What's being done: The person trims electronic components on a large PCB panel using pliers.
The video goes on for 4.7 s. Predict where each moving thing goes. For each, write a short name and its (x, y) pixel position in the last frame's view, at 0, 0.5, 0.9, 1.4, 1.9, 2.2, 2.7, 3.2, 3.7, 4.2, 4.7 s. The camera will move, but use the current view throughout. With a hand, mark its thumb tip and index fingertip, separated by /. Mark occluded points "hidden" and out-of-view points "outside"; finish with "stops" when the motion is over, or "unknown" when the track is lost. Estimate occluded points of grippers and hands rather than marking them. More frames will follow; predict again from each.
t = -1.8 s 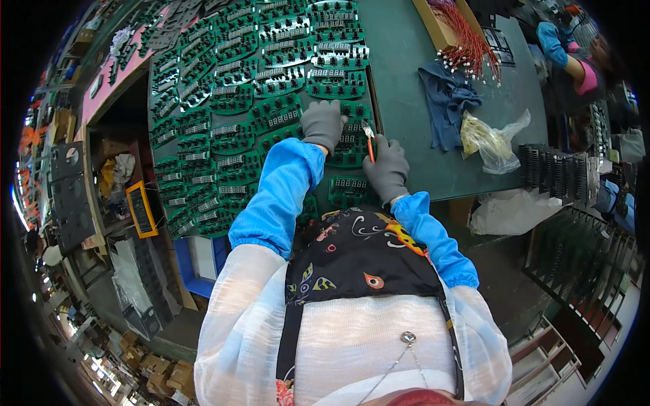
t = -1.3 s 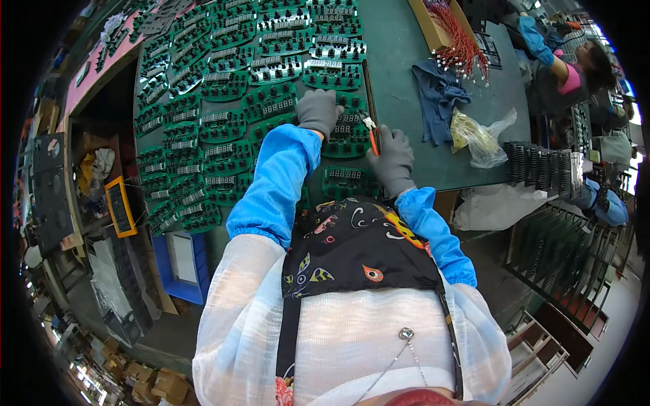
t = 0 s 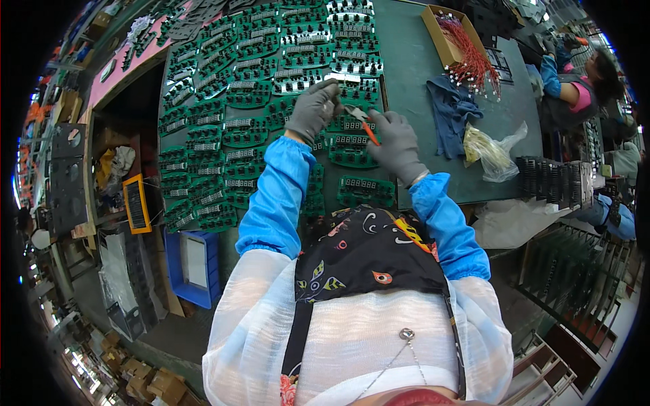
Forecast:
orange-handled pliers: (367, 125) (369, 126) (364, 122) (371, 126) (366, 117) (372, 131) (390, 129) (375, 144) (367, 149) (372, 148) (366, 151)
left hand: (334, 88)/(339, 84) (336, 120)/(338, 105) (336, 122)/(338, 109) (335, 124)/(336, 109) (332, 125)/(332, 109) (333, 128)/(330, 109) (336, 108)/(325, 96) (332, 137)/(325, 130) (351, 159)/(337, 148) stops
right hand: (373, 141)/(374, 113) (383, 132)/(367, 112) (382, 125)/(360, 112) (387, 124)/(369, 119) (377, 113)/(358, 110) (387, 126)/(370, 123) (403, 139)/(389, 118) (387, 153)/(374, 134) (379, 158)/(368, 141) (383, 157)/(374, 135) (378, 162)/(369, 143)

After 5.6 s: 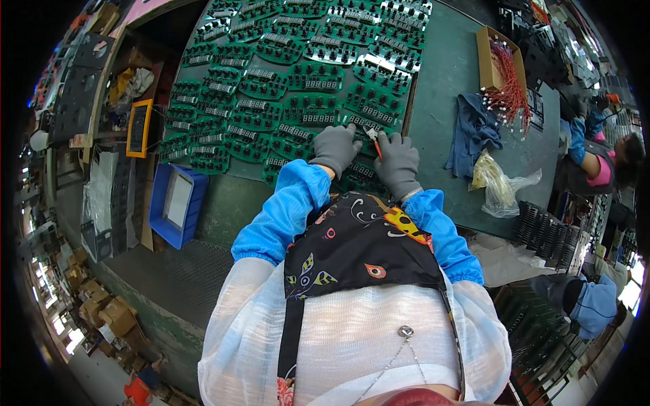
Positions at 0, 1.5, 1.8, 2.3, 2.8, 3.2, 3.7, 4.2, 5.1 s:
orange-handled pliers: (377, 143) (382, 140) (388, 135) (387, 141) (397, 139) (401, 138) (370, 132) (361, 129) (369, 130)
left hand: (360, 144)/(350, 127) (362, 144)/(352, 127) (357, 142)/(346, 129) (363, 141)/(354, 131) (361, 142)/(352, 134) (358, 137)/(351, 121) (350, 133)/(340, 123) (354, 138)/(342, 129) (349, 133)/(342, 131)
right hand: (382, 158)/(382, 135) (380, 155)/(387, 136) (384, 145)/(388, 130) (388, 153)/(393, 127) (399, 147)/(404, 129) (402, 153)/(407, 126) (377, 144)/(373, 120) (370, 143)/(365, 122) (369, 141)/(373, 126)

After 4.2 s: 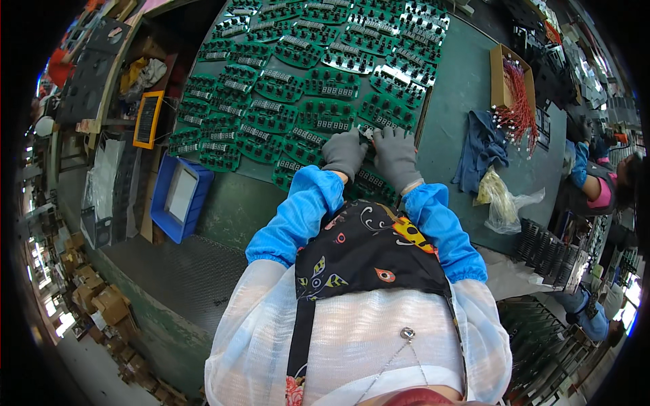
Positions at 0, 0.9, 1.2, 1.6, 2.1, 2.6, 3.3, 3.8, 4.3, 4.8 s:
orange-handled pliers: (373, 138) (381, 140) (414, 152) (427, 149) (417, 148) (394, 157) (427, 181) (420, 102) (417, 100) (403, 107)
left hand: (365, 146)/(353, 136) (361, 141)/(354, 139) (367, 142)/(365, 142) (363, 141)/(359, 140) (365, 138)/(351, 133) (372, 104)/(381, 103) (347, 74)/(352, 65) (386, 85)/(378, 69) (389, 91)/(376, 72) (391, 90)/(377, 75)
right hand: (381, 152)/(377, 132) (380, 151)/(384, 135) (410, 150)/(409, 137) (424, 153)/(422, 137) (415, 163)/(416, 138) (399, 174)/(401, 142) (422, 196)/(418, 171) (425, 118)/(427, 93) (426, 114)/(423, 93) (412, 119)/(410, 96)

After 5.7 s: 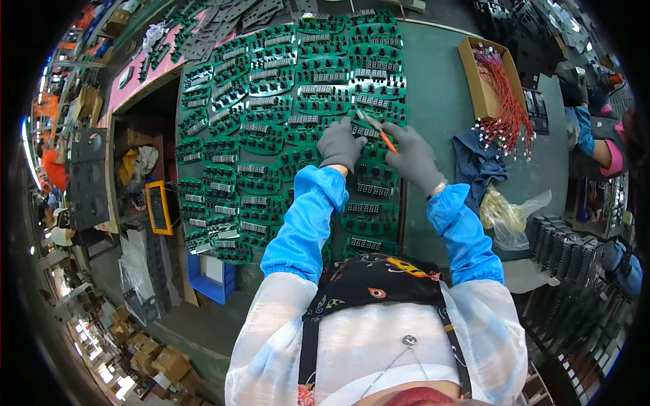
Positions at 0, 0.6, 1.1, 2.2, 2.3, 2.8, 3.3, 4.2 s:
orange-handled pliers: (382, 133) (384, 139) (378, 138) (375, 141) (370, 141) (362, 136) (372, 136) (370, 139)
left hand: (363, 139)/(346, 123) (347, 128)/(341, 126) (353, 145)/(347, 145) (354, 143)/(347, 144) stops
right hand: (390, 158)/(384, 129) (393, 153)/(389, 127) (388, 152)/(384, 130) (389, 149)/(377, 128) (387, 147)/(373, 127) (374, 142)/(366, 128) (375, 151)/(375, 131) (377, 154)/(378, 132)

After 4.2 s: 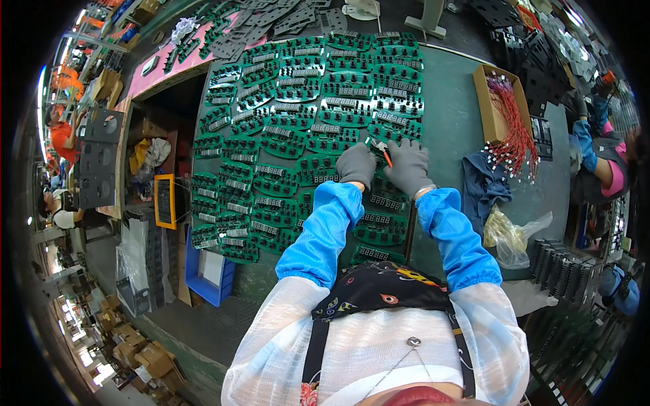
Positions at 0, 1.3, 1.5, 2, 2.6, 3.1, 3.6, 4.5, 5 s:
orange-handled pliers: (385, 153) (423, 136) (417, 128) (416, 127) (423, 126) (406, 142) (399, 123) (403, 122) (404, 120)
left hand: (371, 154)/(365, 156) (381, 120)/(375, 114) (394, 136)/(379, 134) (387, 141)/(380, 138) (387, 139)/(381, 136) (388, 137)/(382, 135) (388, 138)/(382, 136) (389, 139)/(384, 132) (391, 138)/(386, 131)
right hand: (391, 168)/(393, 148) (426, 150)/(424, 126) (427, 138)/(420, 117) (422, 136)/(415, 119) (430, 138)/(422, 116) (418, 150)/(408, 128) (409, 133)/(400, 114) (415, 132)/(405, 116) (415, 128)/(403, 114)

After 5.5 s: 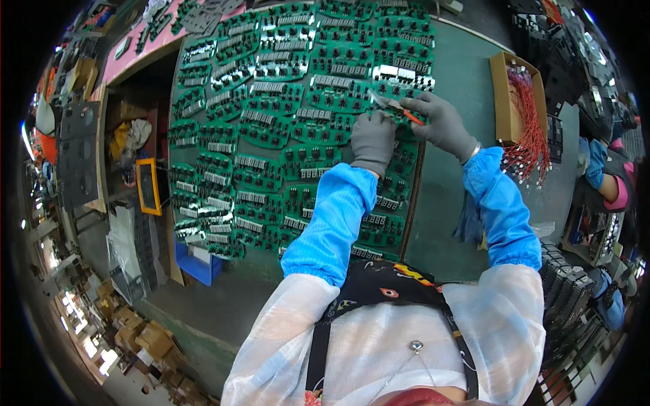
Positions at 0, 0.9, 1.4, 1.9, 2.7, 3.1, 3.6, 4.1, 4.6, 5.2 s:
orange-handled pliers: (404, 111) (436, 92) (428, 84) (425, 85) (422, 85) (451, 49) (424, 85) (452, 37) (425, 82) (412, 71)
left hand: (389, 124)/(383, 119) (403, 95)/(399, 83) (395, 94)/(394, 90) stops
right hand: (416, 127)/(404, 104) (443, 103)/(438, 81) (436, 91)/(425, 77) (435, 95)/(422, 77) (436, 93)/(421, 77) (456, 61)/(447, 40) (439, 95)/(423, 77) (458, 52)/(447, 31) (440, 86)/(422, 71) (425, 77)/(407, 61)

